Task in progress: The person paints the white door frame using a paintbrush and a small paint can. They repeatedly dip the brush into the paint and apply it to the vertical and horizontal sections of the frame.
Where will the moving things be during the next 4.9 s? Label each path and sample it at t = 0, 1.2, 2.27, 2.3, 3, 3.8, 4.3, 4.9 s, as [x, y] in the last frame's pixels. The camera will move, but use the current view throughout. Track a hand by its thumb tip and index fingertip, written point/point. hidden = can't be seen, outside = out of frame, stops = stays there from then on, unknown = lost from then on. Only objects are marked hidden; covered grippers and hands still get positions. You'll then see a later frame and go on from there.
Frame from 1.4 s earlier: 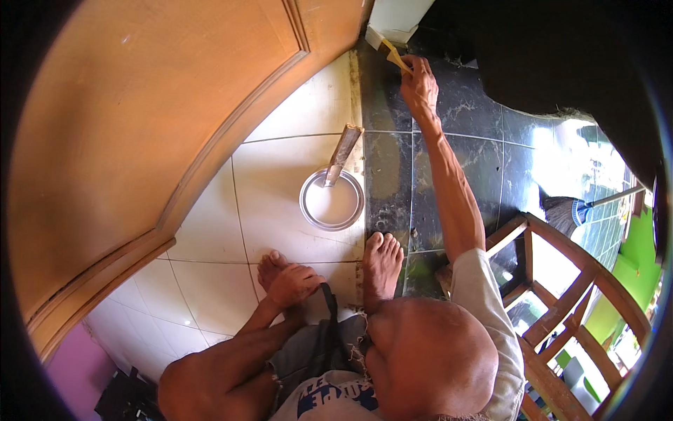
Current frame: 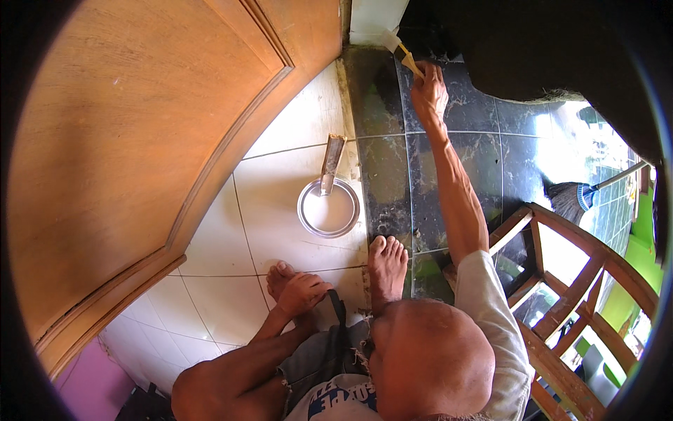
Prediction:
wooden paintbrush with red tip: [408, 61] [381, 62] [370, 64] [369, 65] [368, 59] [365, 56] [360, 57] [358, 63]
right hand: [418, 76]/[418, 63] [390, 71]/[389, 65] [362, 75]/[370, 68] [359, 75]/[367, 69] [357, 68]/[371, 63] [356, 64]/[367, 58] [351, 66]/[358, 59] [350, 73]/[356, 65]

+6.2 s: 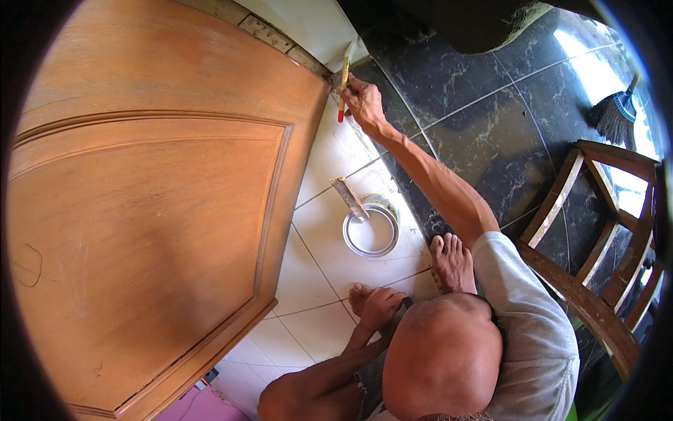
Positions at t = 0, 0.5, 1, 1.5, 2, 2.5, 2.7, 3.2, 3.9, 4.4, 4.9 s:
wooden paintbrush with red tip: [345, 77] [345, 80] [353, 82] [357, 79] [360, 77] [360, 76] [344, 86] [348, 93] [403, 99] [382, 100] [356, 80]
right hand: [340, 91]/[343, 77] [346, 95]/[350, 79] [352, 97]/[357, 81] [354, 95]/[360, 78] [355, 91]/[357, 80] [353, 88]/[353, 82] [340, 100]/[339, 99] [350, 101]/[354, 106] [419, 102]/[404, 98] [385, 112]/[379, 99] [366, 90]/[354, 84]

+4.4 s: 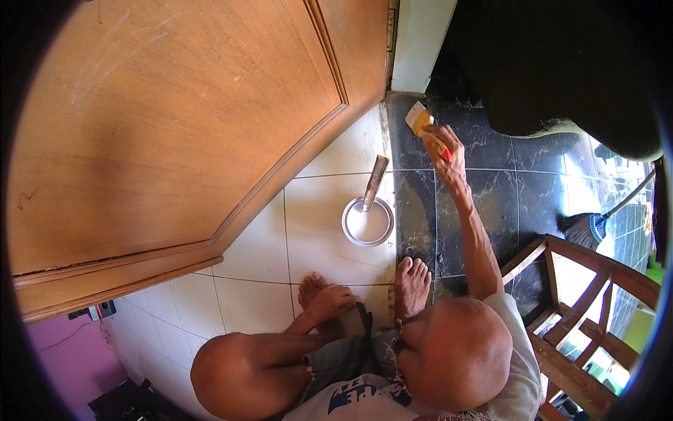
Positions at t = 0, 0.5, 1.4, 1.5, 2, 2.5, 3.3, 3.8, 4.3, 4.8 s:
wooden paintbrush with red tip: [427, 129] [412, 106] [423, 70] [422, 75] [427, 49] [431, 83] [403, 66] [428, 123] [440, 69] [419, 69]
right hand: [425, 139]/[424, 128] [414, 117]/[408, 107] [424, 87]/[420, 78] [421, 92]/[418, 84] [425, 67]/[422, 52] [433, 94]/[434, 83] [408, 81]/[396, 51] [422, 110]/[428, 106] [447, 77]/[447, 65] [426, 77]/[424, 67]

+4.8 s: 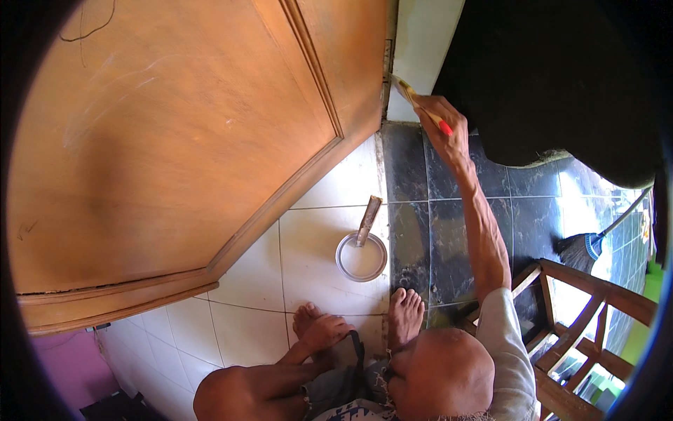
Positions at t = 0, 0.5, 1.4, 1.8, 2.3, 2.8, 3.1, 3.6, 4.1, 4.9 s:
wooden paintbrush with red tip: [414, 101] [418, 79] [403, 109] [414, 100] [431, 76] [435, 66] [432, 70] [441, 52] [439, 41] [456, 5]
right hand: [421, 110]/[420, 98] [421, 93]/[418, 78] [409, 122]/[405, 111] [418, 112]/[413, 101] [433, 89]/[438, 72] [440, 79]/[444, 64] [436, 83]/[437, 70] [446, 59]/[447, 46] [448, 49]/[450, 35] [459, 12]/outside

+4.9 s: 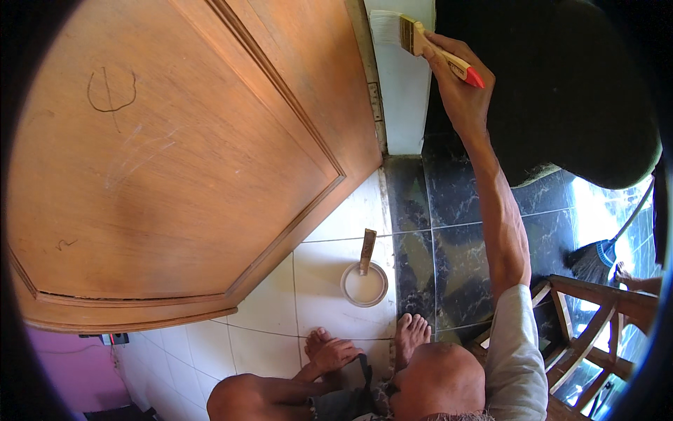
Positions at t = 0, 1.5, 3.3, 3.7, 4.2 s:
wooden paintbrush with red tip: [423, 43] [428, 28] [435, 17] [412, 21] [470, 10]
right hand: [426, 50]/[427, 34] [432, 34]/[433, 18] [445, 24]/[445, 6] [426, 52]/[407, 34] [464, 17]/[465, 2]

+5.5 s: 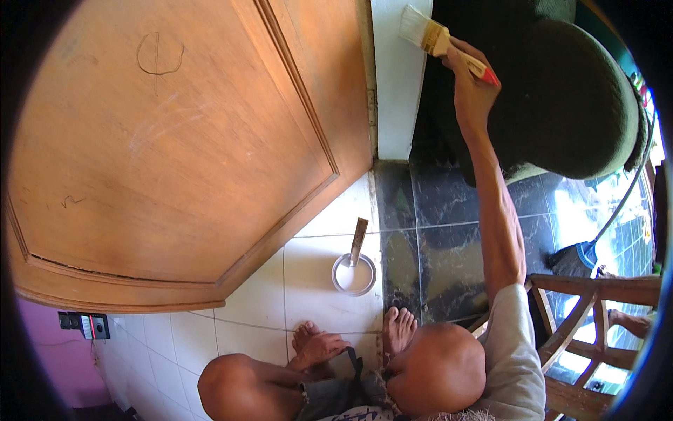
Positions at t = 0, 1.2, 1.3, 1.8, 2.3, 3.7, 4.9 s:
wooden paintbrush with red tip: [445, 46] [420, 93] [420, 101] [436, 36] [394, 119] [361, 230] [200, 270]
left hand: [343, 354]/[348, 348] [344, 350]/[350, 346] [344, 349]/[350, 346] [343, 350]/[349, 346] [342, 350]/[348, 346] [337, 329]/[349, 311] [227, 277]/[247, 281]
right hand: [450, 50]/[451, 40] [425, 117]/[411, 98] [425, 123]/[411, 105] [424, 42]/[422, 30] [401, 136]/[386, 122] [400, 236]/[390, 225] [586, 129]/[630, 152]

